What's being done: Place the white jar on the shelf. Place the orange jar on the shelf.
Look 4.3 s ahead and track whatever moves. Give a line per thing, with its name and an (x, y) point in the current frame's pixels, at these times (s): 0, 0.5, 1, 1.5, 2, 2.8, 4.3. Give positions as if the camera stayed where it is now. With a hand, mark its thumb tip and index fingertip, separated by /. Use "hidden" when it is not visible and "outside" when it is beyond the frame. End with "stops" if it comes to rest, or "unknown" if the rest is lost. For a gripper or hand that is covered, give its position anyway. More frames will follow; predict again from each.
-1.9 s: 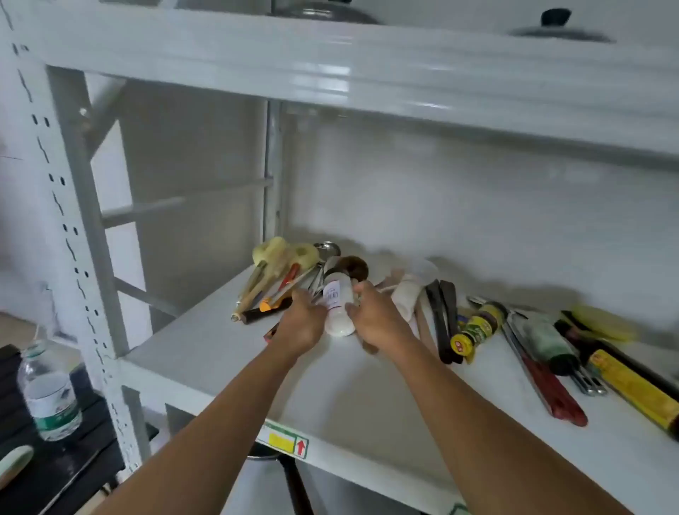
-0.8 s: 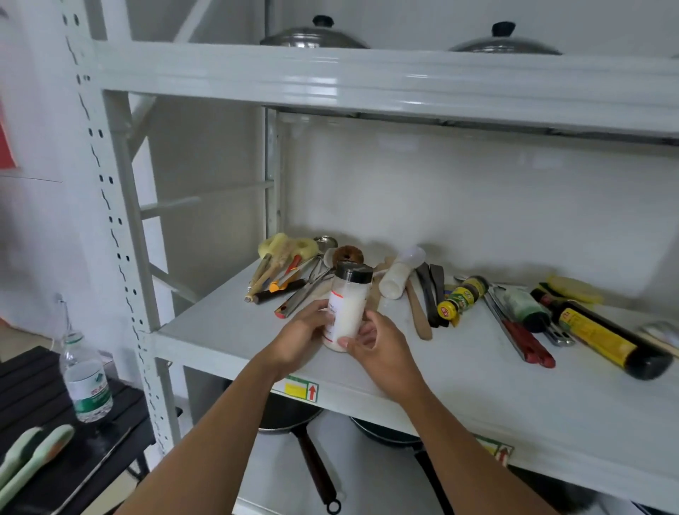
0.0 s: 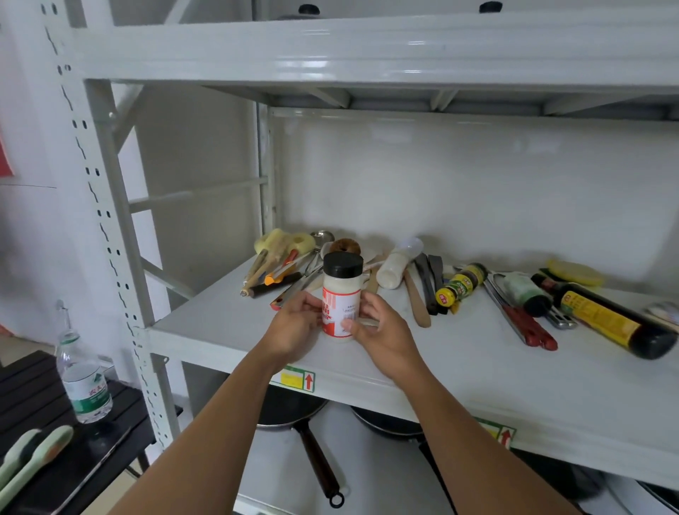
white-lidded jar with orange label: (394, 269) (394, 269) (394, 269) (394, 269) (390, 270) (402, 277) (392, 304)
left hand: (313, 323)/(323, 313) (314, 322)/(331, 299) (326, 319)/(326, 298) (349, 341)/(336, 291) (349, 336)/(334, 285) (349, 340)/(334, 299) (353, 333)/(334, 296)
right hand: (341, 320)/(356, 287) (342, 325)/(354, 294) (337, 328)/(350, 302) (354, 301)/(357, 294) (392, 263)/(401, 252) (392, 278)/(404, 272) (378, 339)/(391, 305)

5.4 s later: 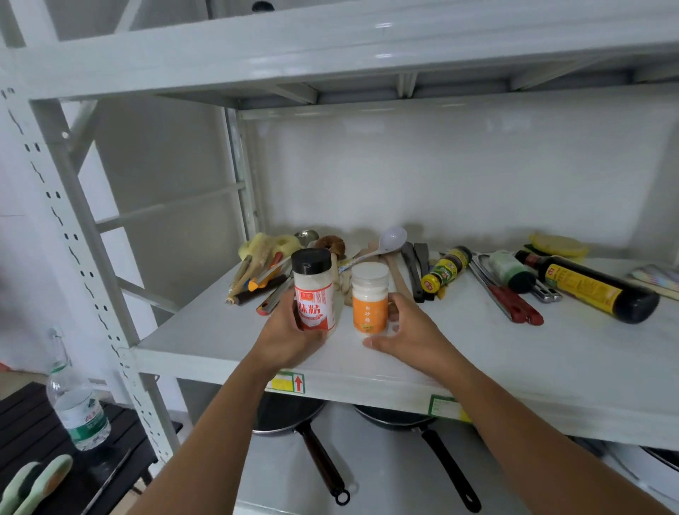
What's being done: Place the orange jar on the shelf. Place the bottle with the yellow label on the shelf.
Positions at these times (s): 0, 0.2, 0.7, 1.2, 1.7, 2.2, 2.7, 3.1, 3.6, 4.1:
sauce bottle with yellow cap and yellow-green label: (447, 270) (447, 270) (437, 278) (453, 235) (456, 286) (447, 285) (442, 286) stops
left hand: (332, 333)/(319, 290) (335, 330)/(316, 285) (337, 330)/(310, 280) (294, 281)/(273, 270) (459, 350)/(458, 314) (456, 334)/(443, 293) (441, 327)/(437, 294) (444, 325)/(430, 297) (440, 325)/(427, 296) (438, 326)/(423, 299)
right hand: (362, 339)/(376, 297) (409, 332)/(407, 287) (450, 272)/(434, 263) (450, 253)/(451, 229) (435, 285)/(448, 270) (447, 296)/(443, 282) (444, 317)/(446, 300) (444, 317)/(446, 307) (444, 319)/(447, 312) (444, 318)/(440, 304)

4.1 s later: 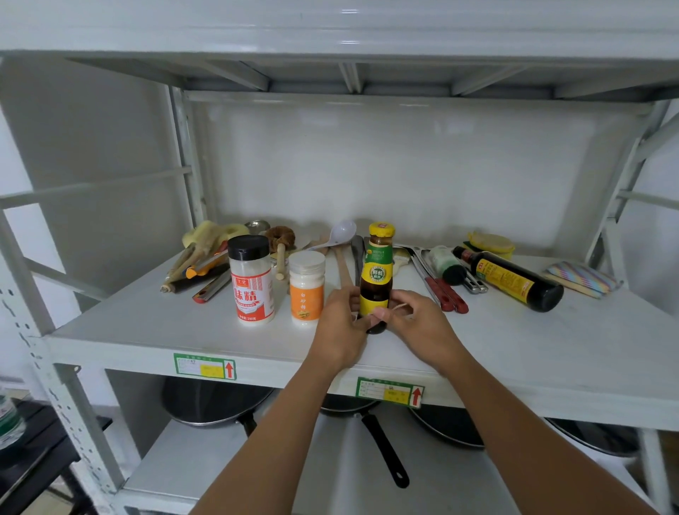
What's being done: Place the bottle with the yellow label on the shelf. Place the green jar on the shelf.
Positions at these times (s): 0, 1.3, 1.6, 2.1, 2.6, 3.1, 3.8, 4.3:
sauce bottle with yellow cap and yellow-green label: (377, 276) (364, 274) stops
green and white jar with dark lid: (447, 264) (447, 264) (447, 264) (447, 264) (447, 265) (446, 262) (451, 247) (440, 297)
left hand: (372, 315)/(360, 289) (373, 314)/(356, 291) (375, 313)/(357, 292) (377, 316)/(354, 281) (374, 319)/(345, 271) (375, 313)/(345, 268) (373, 315)/(339, 267) (418, 347)/(427, 323)
right hand: (376, 307)/(374, 294) (372, 312)/(365, 294) (372, 311)/(364, 299) (386, 297)/(380, 300) (458, 278)/(466, 262) (440, 273)/(464, 260) (450, 248)/(455, 221) (435, 266)/(431, 258)

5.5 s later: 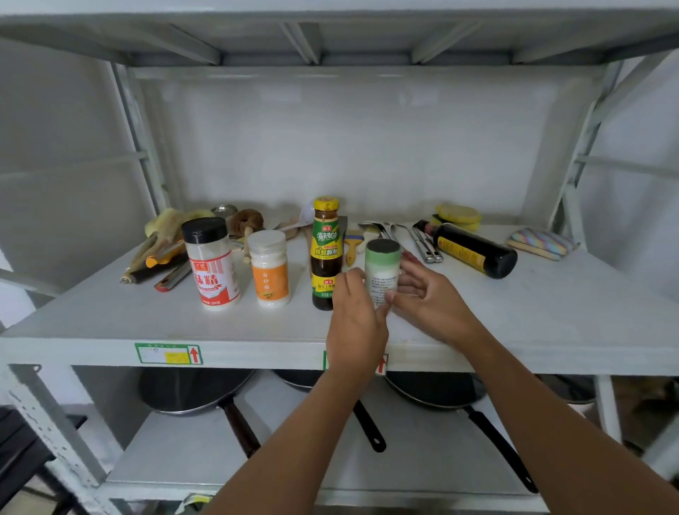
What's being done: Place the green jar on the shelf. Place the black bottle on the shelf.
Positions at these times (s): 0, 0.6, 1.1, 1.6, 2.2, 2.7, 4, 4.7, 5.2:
tall black soy sauce bottle: (468, 248) (468, 248) (468, 248) (468, 248) (468, 248) (468, 248) (469, 243) (481, 240) (464, 238)
left hand: (389, 295)/(367, 278) (371, 303)/(374, 276) (369, 306)/(376, 293) (389, 301)/(375, 280) (377, 301)/(374, 290) (384, 304)/(374, 280) (386, 337)/(389, 324) (388, 334)/(393, 328) (458, 312)/(457, 277)
right hand: (386, 295)/(388, 259) (395, 293)/(392, 259) (390, 305)/(391, 268) (383, 303)/(392, 273) (392, 295)/(388, 270) (392, 295)/(387, 274) (469, 249)/(479, 228) (475, 265)/(501, 250) (441, 270)/(462, 240)

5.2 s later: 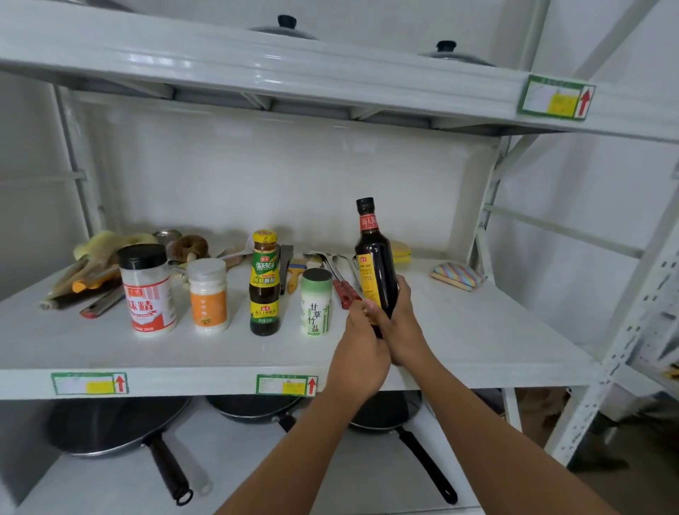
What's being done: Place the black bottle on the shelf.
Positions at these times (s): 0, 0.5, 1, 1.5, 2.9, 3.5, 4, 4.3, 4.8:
left hand: (378, 334)/(378, 303) (372, 329)/(369, 279) (363, 325)/(369, 277) (364, 326)/(372, 292) (365, 314)/(352, 292) (372, 324)/(359, 287) (373, 330)/(361, 288) stops
right hand: (365, 297)/(383, 271) (371, 293)/(389, 267) (365, 302)/(392, 273) (360, 306)/(385, 284) (360, 316)/(375, 299) (361, 324)/(373, 302) (357, 325)/(369, 297) stops

